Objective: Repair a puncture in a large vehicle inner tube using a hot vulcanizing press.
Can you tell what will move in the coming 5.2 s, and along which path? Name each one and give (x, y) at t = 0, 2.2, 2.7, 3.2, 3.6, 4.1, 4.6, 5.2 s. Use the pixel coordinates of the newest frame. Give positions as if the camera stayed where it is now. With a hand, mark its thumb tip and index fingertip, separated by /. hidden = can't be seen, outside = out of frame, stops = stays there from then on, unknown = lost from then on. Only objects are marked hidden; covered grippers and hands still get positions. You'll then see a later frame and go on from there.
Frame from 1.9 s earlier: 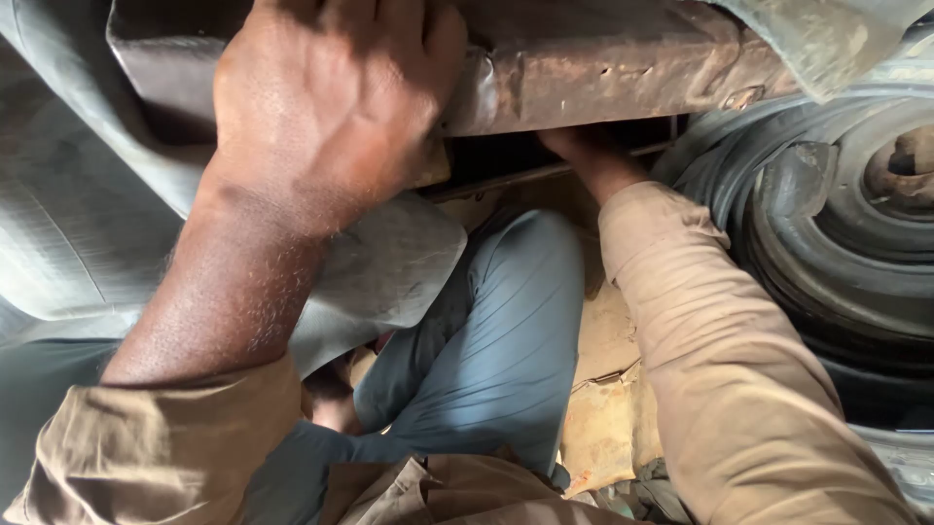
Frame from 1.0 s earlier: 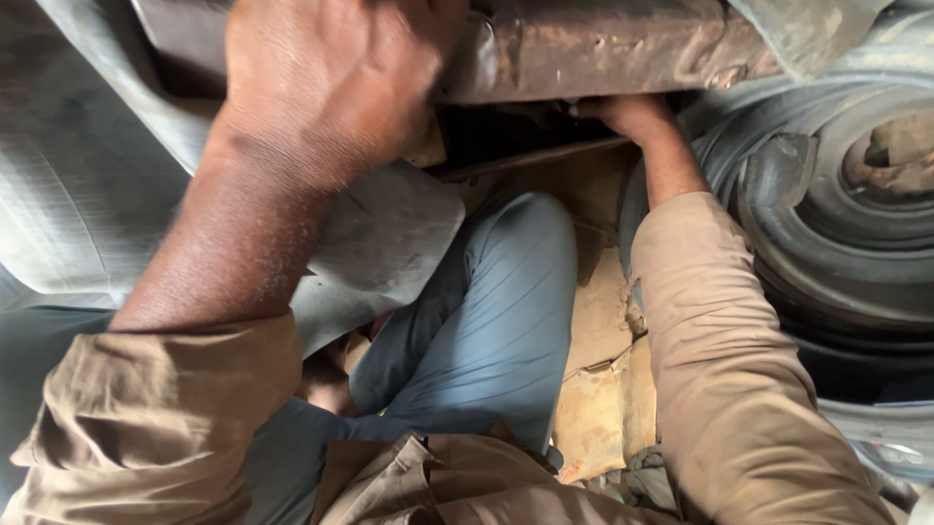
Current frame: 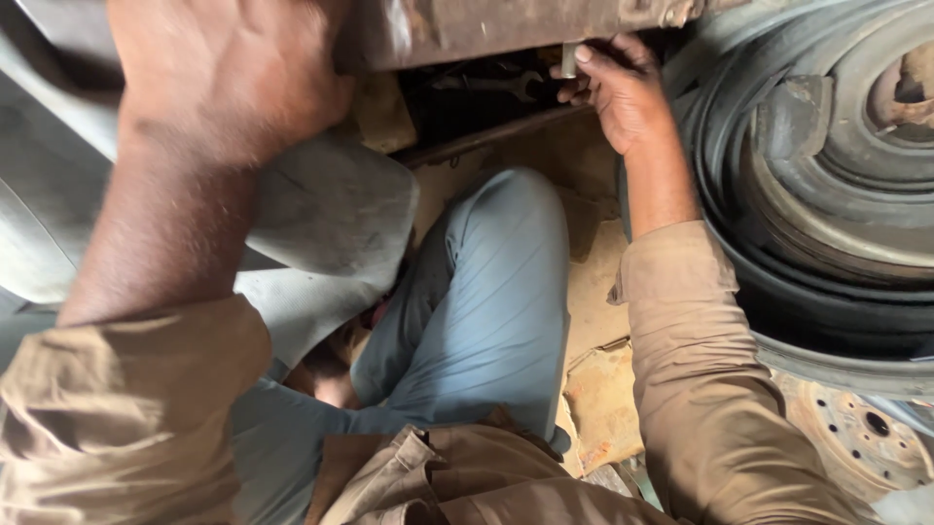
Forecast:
brown metal toolbox lid: hidden hidden hidden (455, 27) (442, 14) outside outside outside
short metal socket tube: (569, 58) hidden hidden hidden hidden hidden (446, 182) outside
large grey inner tube: (285, 219) (285, 219) (285, 219) (285, 219) (285, 219) (285, 219) (34, 361) (16, 346)

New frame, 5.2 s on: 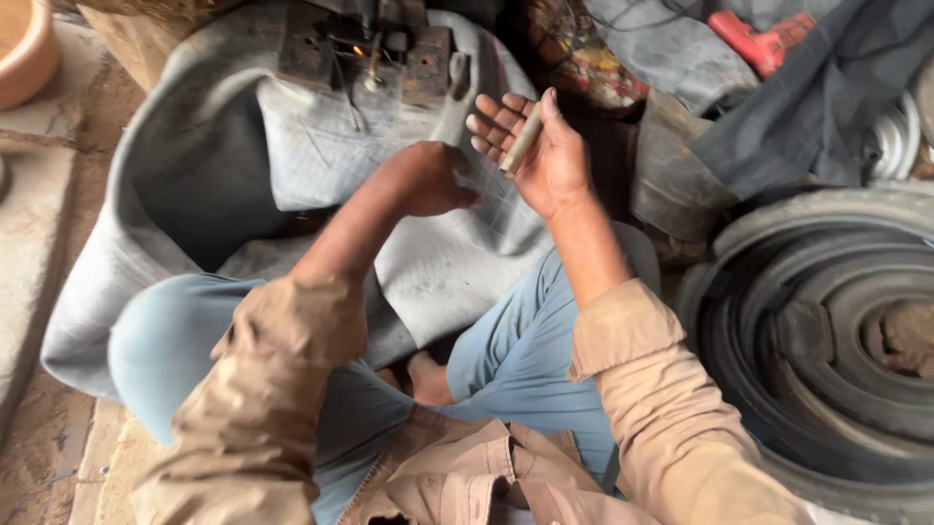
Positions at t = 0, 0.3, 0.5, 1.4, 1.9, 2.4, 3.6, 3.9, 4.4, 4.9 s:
short metal socket tube: (522, 140) (433, 117) (384, 89) (446, 13) outside outside (405, 2) (404, 6) (398, 11) (388, 47)
left hand: (466, 211)/(454, 185) (440, 149)/(420, 142) (393, 116)/(398, 121) (318, 54)/(301, 58) outside outside outside outside outside (327, 87)/(314, 73)
right hand: (557, 90)/(506, 100) (453, 60)/(405, 75) (385, 35)/(351, 46) outside outside outside outside outside outside outside

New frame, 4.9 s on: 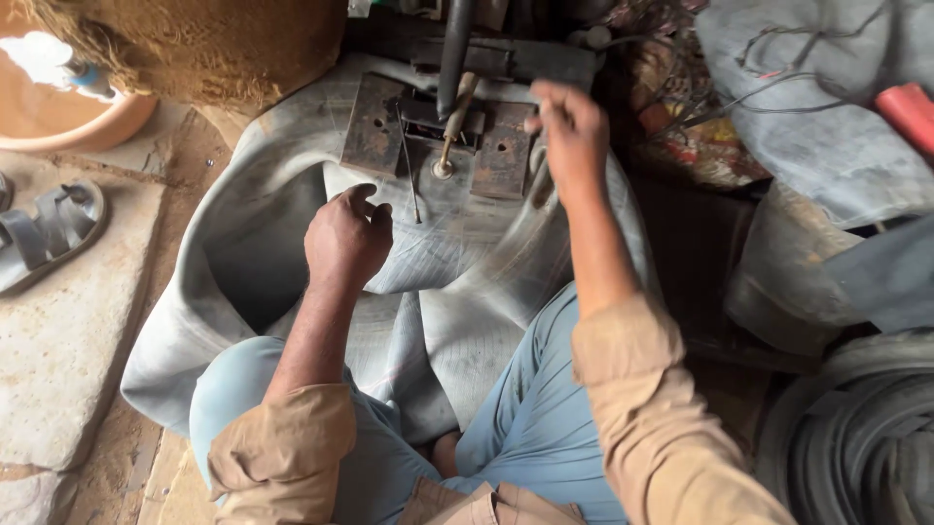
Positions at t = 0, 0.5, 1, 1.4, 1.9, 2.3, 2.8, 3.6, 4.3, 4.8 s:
thin metal rod: (409, 165) (404, 180) (407, 240) (414, 267) (574, 180) (612, 147) (611, 135) (570, 111) (504, 107) (512, 100)
left hand: (384, 208)/(373, 186) (424, 244)/(403, 250) (388, 332)/(376, 330) (408, 307)/(404, 326) (446, 382)/(435, 353) (473, 386)/(464, 347) (466, 380)/(457, 367) (460, 371)/(446, 354) (457, 364)/(443, 346) (455, 362)/(442, 343)
right hand: (543, 101)/(536, 87) (492, 224)/(485, 208) (398, 333)/(379, 309) (421, 307)/(411, 290) (593, 212)/(582, 201) (655, 180)/(639, 162) (657, 164)/(647, 153) (601, 155)/(599, 139) (522, 124)/(521, 107) (545, 115)/(539, 105)

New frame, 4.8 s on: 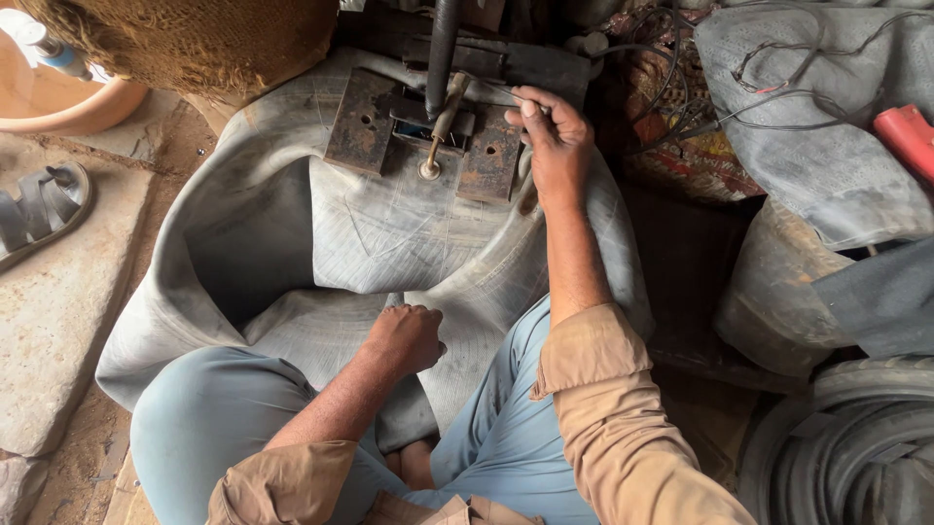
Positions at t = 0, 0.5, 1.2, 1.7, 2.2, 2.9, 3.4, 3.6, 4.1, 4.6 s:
thin metal rod: (504, 90) (513, 89) (507, 58) (493, 85) (481, 107) (502, 43) (493, 43) (483, 42) (490, 47) (492, 54)
right hand: (531, 99)/(526, 89) (537, 98)/(532, 86) (515, 64)/(501, 44) (510, 68)/(495, 47) (499, 112)/(473, 92) (493, 66)/(504, 39) (490, 68)/(499, 35) (492, 65)/(495, 38) (494, 72)/(503, 48) (498, 65)/(502, 44)

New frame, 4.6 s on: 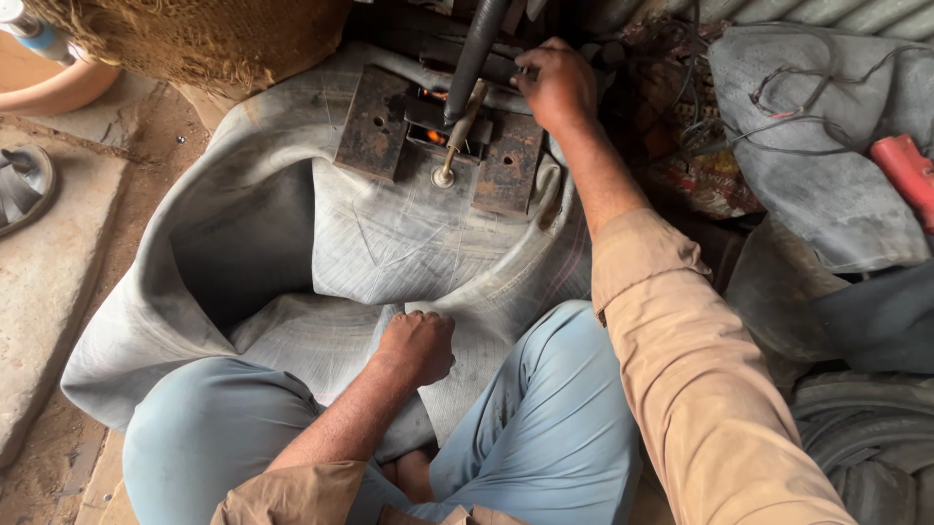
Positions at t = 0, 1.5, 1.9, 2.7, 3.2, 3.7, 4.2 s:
thin metal rod: (511, 70) (501, 90) (496, 84) (586, 105) (597, 223) (650, 183) (649, 180)
left hand: (448, 357)/(438, 339) (511, 286)/(498, 222) (530, 293)/(490, 232) (525, 295)/(496, 227) (446, 407)/(428, 376) (474, 416)/(461, 400) (466, 410)/(448, 391)
right hand: (516, 82)/(522, 62) (509, 98)/(522, 89) (503, 89)/(510, 82) (564, 104)/(577, 93) (632, 182)/(605, 178) (704, 217)/(687, 198) (689, 213)/(686, 206)

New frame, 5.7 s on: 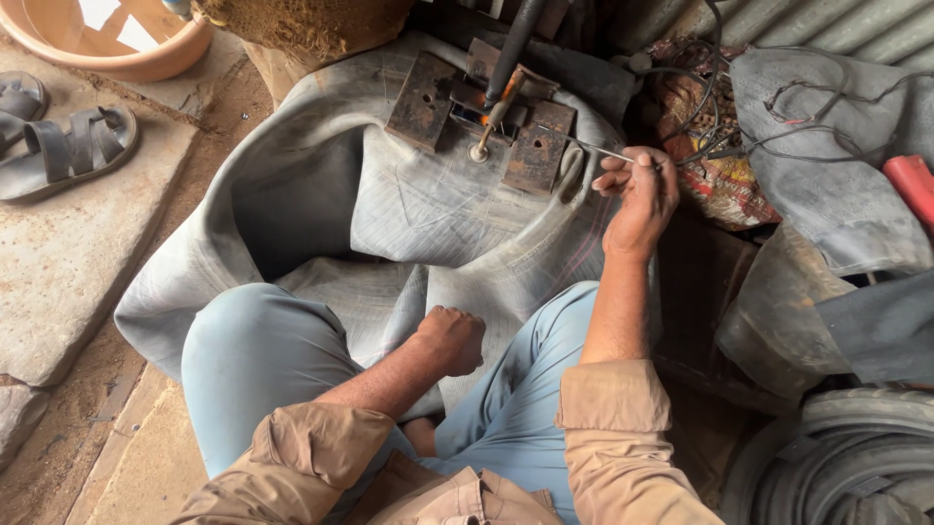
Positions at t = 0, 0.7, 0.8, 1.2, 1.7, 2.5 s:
thin metal rod: (590, 146) (528, 139) (522, 139) (518, 138) (524, 140) (557, 147)
right hand: (649, 156)/(634, 150) (557, 155)/(554, 145) (558, 155)/(553, 146) (540, 153)/(535, 151) (552, 156)/(547, 148) (586, 160)/(582, 153)

